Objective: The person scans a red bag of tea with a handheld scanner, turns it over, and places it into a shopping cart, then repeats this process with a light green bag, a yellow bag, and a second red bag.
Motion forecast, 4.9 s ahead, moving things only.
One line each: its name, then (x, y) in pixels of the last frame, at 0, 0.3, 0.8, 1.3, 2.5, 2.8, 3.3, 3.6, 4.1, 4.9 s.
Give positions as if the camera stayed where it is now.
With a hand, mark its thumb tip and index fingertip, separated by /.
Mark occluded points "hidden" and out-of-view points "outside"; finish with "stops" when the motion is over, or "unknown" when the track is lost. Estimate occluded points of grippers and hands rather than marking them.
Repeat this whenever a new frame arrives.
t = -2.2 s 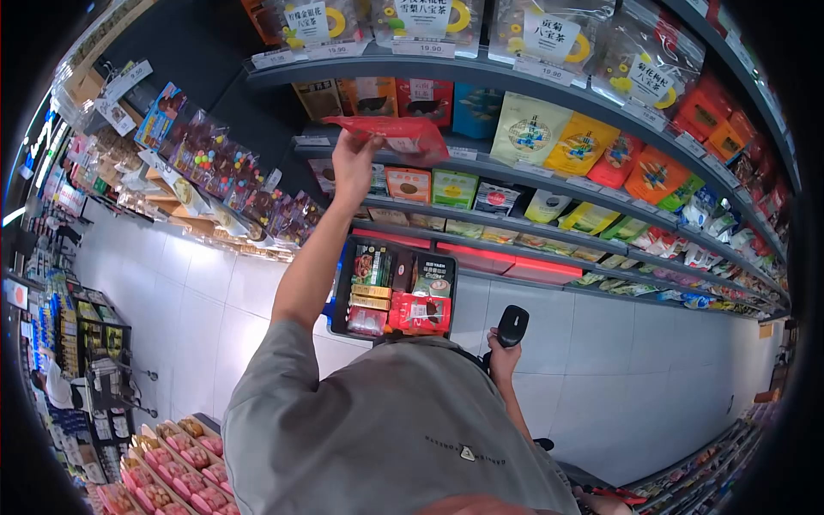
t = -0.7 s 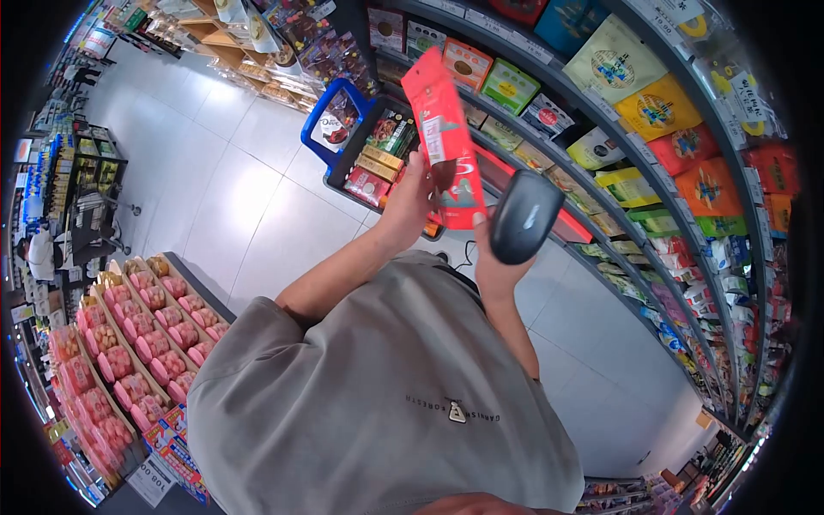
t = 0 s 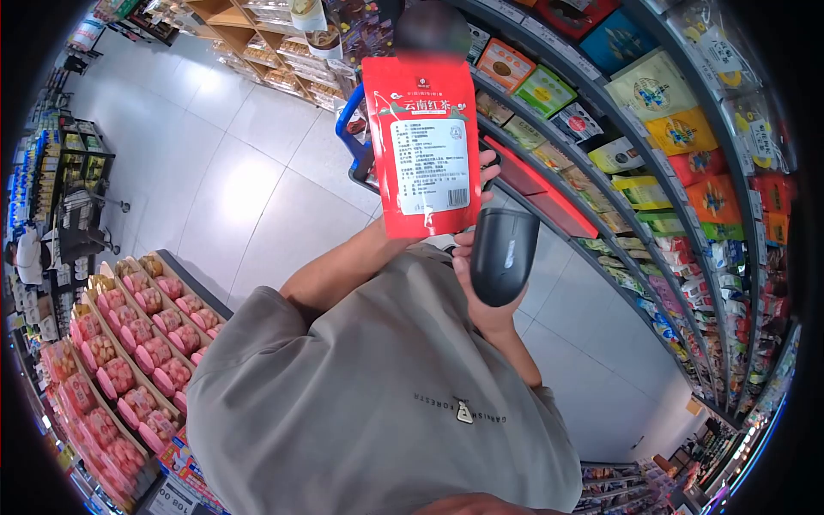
red tea bag: (424, 145) (406, 149) (435, 141) (470, 132) (450, 143) (448, 135) (463, 130) (468, 129) (461, 138) (526, 271)
black handheld barcode scanner: (503, 256) (497, 228) (519, 206) (558, 202) (532, 235) (515, 260) (520, 252) (527, 251) (545, 244) (544, 238)
left hand: (428, 148)/(473, 142) (415, 150)/(465, 150) (451, 149)/(496, 149) (438, 127)/(498, 135) (417, 169)/(435, 162) (407, 156)/(433, 152) (424, 153)/(452, 146) (429, 153)/(454, 144) (421, 160)/(452, 152) (479, 292)/(503, 249)
right hand: (454, 261)/(473, 228) (455, 239)/(471, 217) (485, 211)/(505, 195) (518, 204)/(539, 189) (492, 242)/(511, 224) (481, 288)/(490, 260) (489, 283)/(492, 260) (495, 283)/(498, 259) (511, 264)/(523, 240) (524, 261)/(530, 236)

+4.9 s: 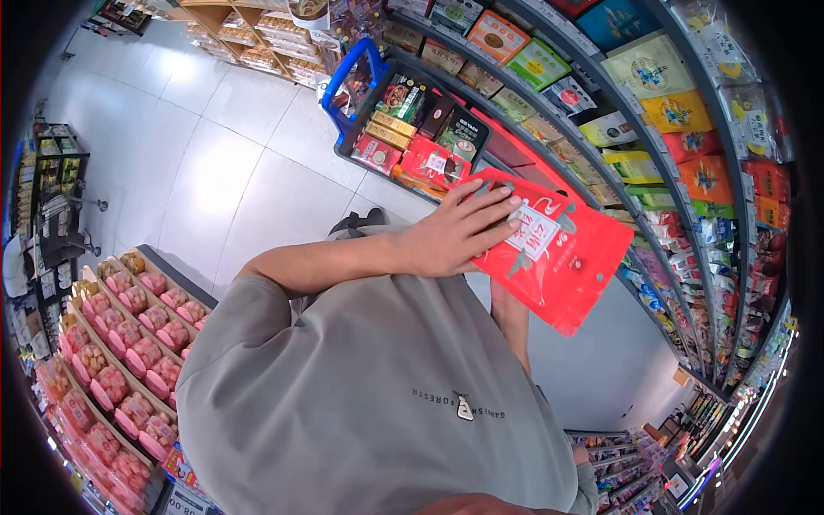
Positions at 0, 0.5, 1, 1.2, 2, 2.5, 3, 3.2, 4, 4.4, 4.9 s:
red tea bag: (541, 245) (533, 260) (537, 263) (541, 253) (455, 168) (441, 165) (439, 167) (441, 168) (434, 162) stops
black handheld barcode scanner: (551, 211) (548, 208) (553, 213) (555, 215) (558, 244) (569, 245) (569, 232) (565, 233) (568, 222) (568, 214) (580, 214)
left hand: (491, 268)/(516, 223) (484, 265)/(511, 225) (494, 247)/(513, 205) (504, 236)/(490, 182) (439, 161)/(429, 141) (427, 154)/(417, 137) (426, 156)/(418, 138) (426, 157)/(417, 138) (437, 173)/(434, 155) (465, 176)/(464, 174) (578, 95)/(578, 74)
right hand: (534, 235)/(536, 209) (547, 249)/(529, 219) (540, 245)/(527, 224) (549, 245)/(539, 223) (547, 242)/(545, 240) (560, 245)/(557, 245) (560, 232)/(557, 233) (556, 234)/(553, 234) (557, 222)/(555, 221) (556, 212)/(554, 211) (569, 210)/(567, 207)

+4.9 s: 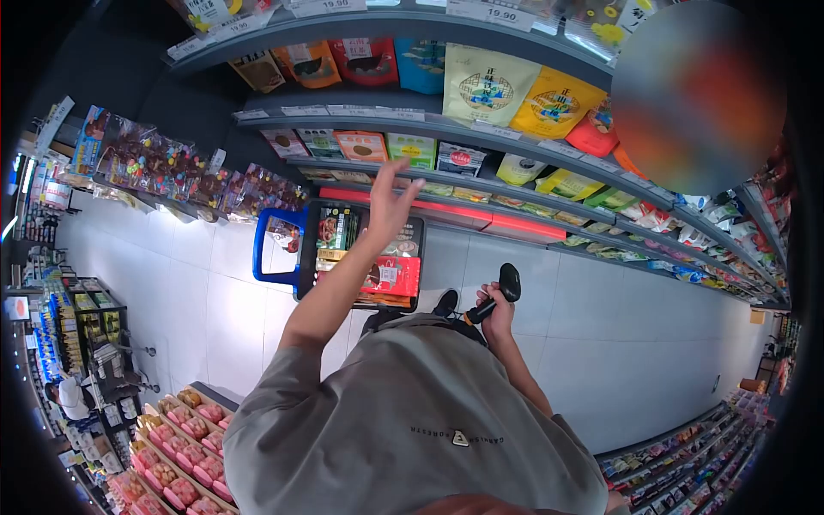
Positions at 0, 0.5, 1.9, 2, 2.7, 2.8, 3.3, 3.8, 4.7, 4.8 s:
black handheld barcode scanner: (509, 283) (531, 286) (533, 279) (533, 277) (526, 272) (518, 280) (485, 317) (442, 380) (354, 423) (361, 415)
light green tea bag: (487, 88) (483, 89) (482, 99) (480, 111) (438, 243) (430, 247) (404, 280) (372, 310) (325, 339) (324, 337)
left hand: (419, 183)/(408, 161) (474, 98)/(453, 79) (451, 103)/(457, 91) (449, 113)/(454, 101) (415, 273)/(418, 258) (407, 277)/(409, 263) (380, 306)/(385, 296) (337, 311)/(366, 306) (316, 342)/(355, 337) (311, 335)/(349, 328)
right hand: (491, 287)/(492, 283) (514, 290)/(515, 285) (515, 285)/(516, 279) (516, 283)/(517, 277) (515, 279)/(510, 258) (506, 288)/(503, 266) (460, 323)/(473, 298) (391, 369)/(417, 352) (344, 411)/(344, 401) (348, 406)/(351, 394)

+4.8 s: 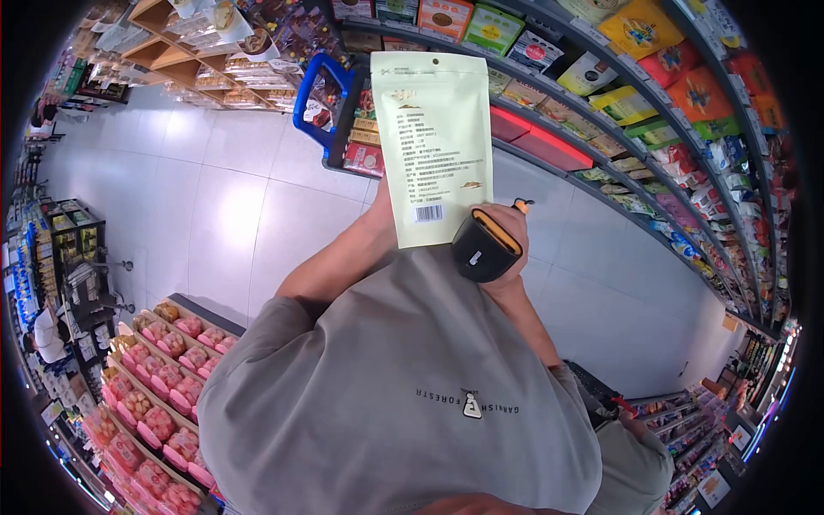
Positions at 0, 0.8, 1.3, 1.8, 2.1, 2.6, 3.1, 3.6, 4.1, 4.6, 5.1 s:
black handheld barcode scanner: (485, 246) (512, 211) (510, 236) (514, 237) (524, 232) (559, 213) (574, 198) (576, 245) (501, 290) (488, 290) (527, 224)
light green tea bag: (434, 148) (428, 134) (441, 121) (457, 125) (459, 127) (458, 128) (496, 140) (482, 153) (411, 182) (418, 180) (397, 195)
left hand: (422, 139)/(467, 141) (398, 133)/(433, 126) (404, 119)/(443, 110) (421, 121)/(462, 113) (420, 122)/(461, 116) (416, 121)/(460, 113) (459, 140)/(490, 140) (439, 137)/(472, 140) (412, 147)/(449, 137) (406, 153)/(450, 141) (459, 193)/(455, 157)
right hand: (462, 238)/(480, 213) (480, 221)/(495, 196) (486, 278)/(484, 245) (489, 273)/(490, 253) (490, 264)/(494, 237) (513, 218)/(539, 196) (538, 208)/(554, 187) (529, 233)/(551, 220) (472, 266)/(481, 251) (466, 274)/(474, 253) (482, 233)/(508, 204)

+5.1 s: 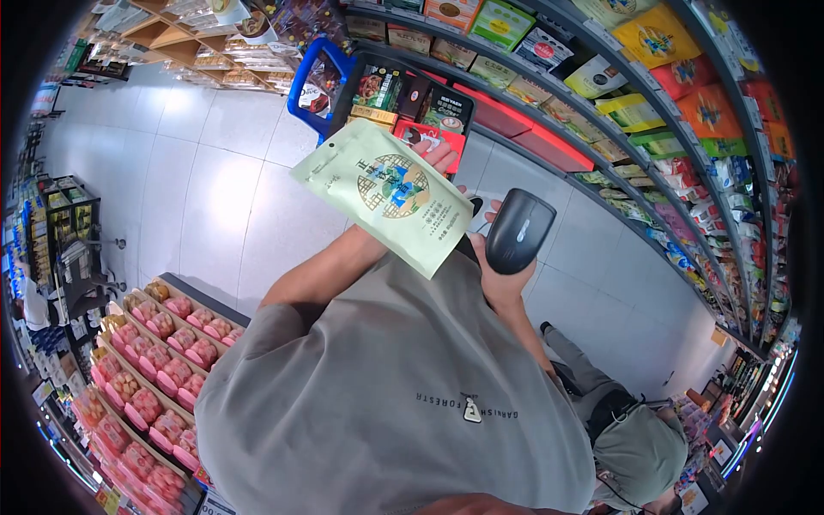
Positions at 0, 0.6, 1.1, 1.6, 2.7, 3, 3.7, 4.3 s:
black handheld barcode scanner: (519, 232) (494, 205) (490, 185) (502, 168) (505, 161) (500, 164) (513, 180) (522, 191)
light green tea bag: (386, 191) (387, 197) (403, 194) (434, 175) (450, 164) (444, 166) (437, 168) (420, 163)
left hand: (451, 193)/(449, 155) (387, 161)/(426, 142) (377, 189)/(410, 181) (390, 186)/(426, 168) (471, 181)/(468, 173) (463, 184)/(460, 176) (452, 184)/(447, 176) (436, 176)/(427, 169)
right hand: (471, 237)/(500, 209) (462, 224)/(473, 203) (465, 212)/(471, 193) (483, 186)/(488, 178) (489, 177)/(498, 167) (484, 180)/(492, 171) (496, 190)/(504, 187) (505, 202)/(512, 199)

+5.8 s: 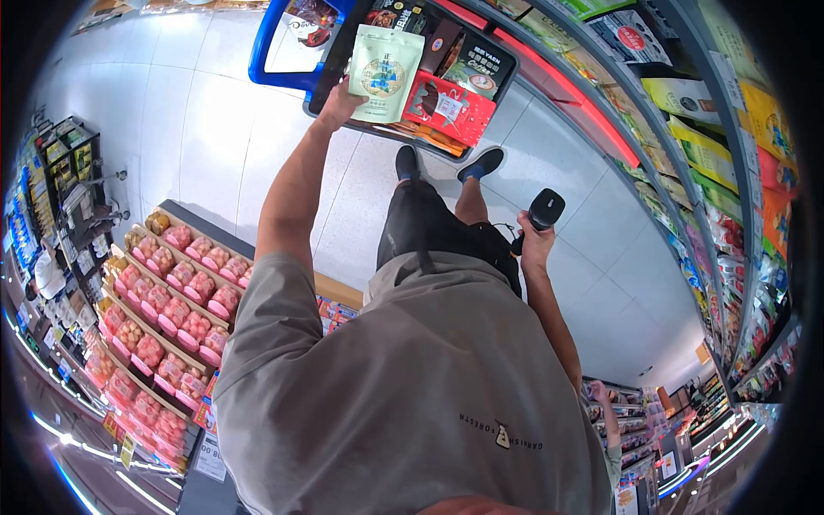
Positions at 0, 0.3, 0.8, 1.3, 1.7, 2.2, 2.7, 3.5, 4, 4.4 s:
black handheld barcode scanner: (545, 210) (546, 213) (536, 212) (529, 211) (543, 226) (550, 241) (570, 233) (589, 241) (597, 235) (600, 226)
left hand: (367, 98)/(367, 86) (350, 94)/(347, 83) (347, 90)/(338, 79) (372, 105)/(356, 91) (383, 128)/(377, 122) (420, 94)/(420, 91) unknown
right hand: (522, 213)/(527, 212) (524, 217)/(528, 217) (514, 214)/(520, 215) (506, 213)/(512, 214) (521, 227)/(535, 229) (530, 241)/(542, 242) (554, 237)/(560, 233) (574, 245)/(578, 242) (581, 241)/(585, 238) (583, 231)/(588, 229)

